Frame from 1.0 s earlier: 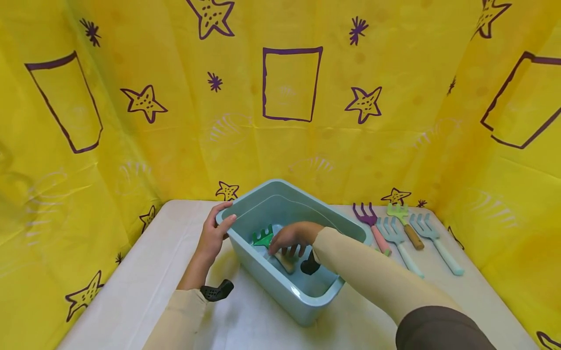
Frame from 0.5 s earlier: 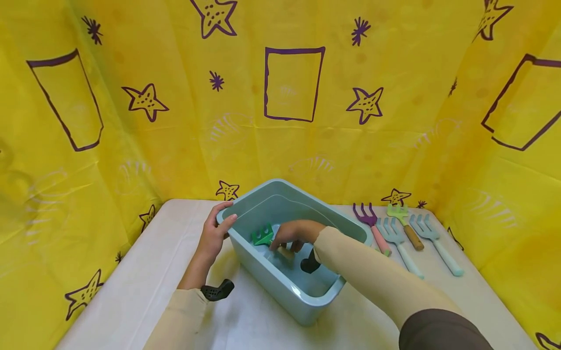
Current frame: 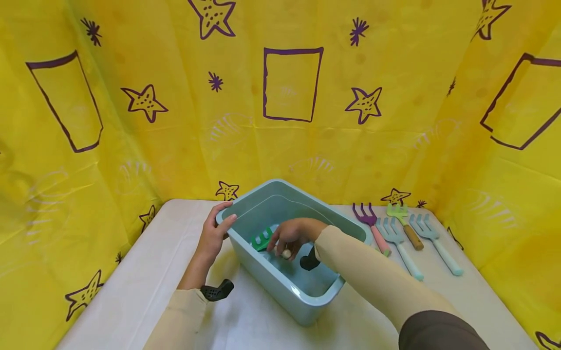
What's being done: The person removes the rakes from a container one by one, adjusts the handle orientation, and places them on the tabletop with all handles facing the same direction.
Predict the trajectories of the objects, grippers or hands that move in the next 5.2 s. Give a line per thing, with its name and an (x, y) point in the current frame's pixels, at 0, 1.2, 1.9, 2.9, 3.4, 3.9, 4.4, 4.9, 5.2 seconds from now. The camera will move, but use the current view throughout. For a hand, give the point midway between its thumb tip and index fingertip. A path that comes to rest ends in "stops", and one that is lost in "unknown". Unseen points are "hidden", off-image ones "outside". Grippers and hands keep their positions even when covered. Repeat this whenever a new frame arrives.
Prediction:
dark green rake with pale wooden handle: (273, 246) (271, 190) (306, 179) (362, 199) (385, 217) (410, 238) (434, 255) (449, 275) (452, 288)
right hand: (269, 253) (268, 199) (303, 187) (360, 210) (383, 227) (409, 247) (433, 266) (452, 289) (458, 304)

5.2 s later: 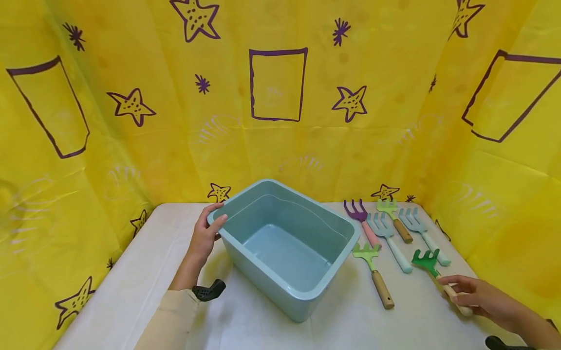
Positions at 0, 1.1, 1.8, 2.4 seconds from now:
dark green rake with pale wooden handle: (439, 279) (440, 282) (428, 267) hidden
right hand: (445, 294) (443, 296) (431, 280) unknown

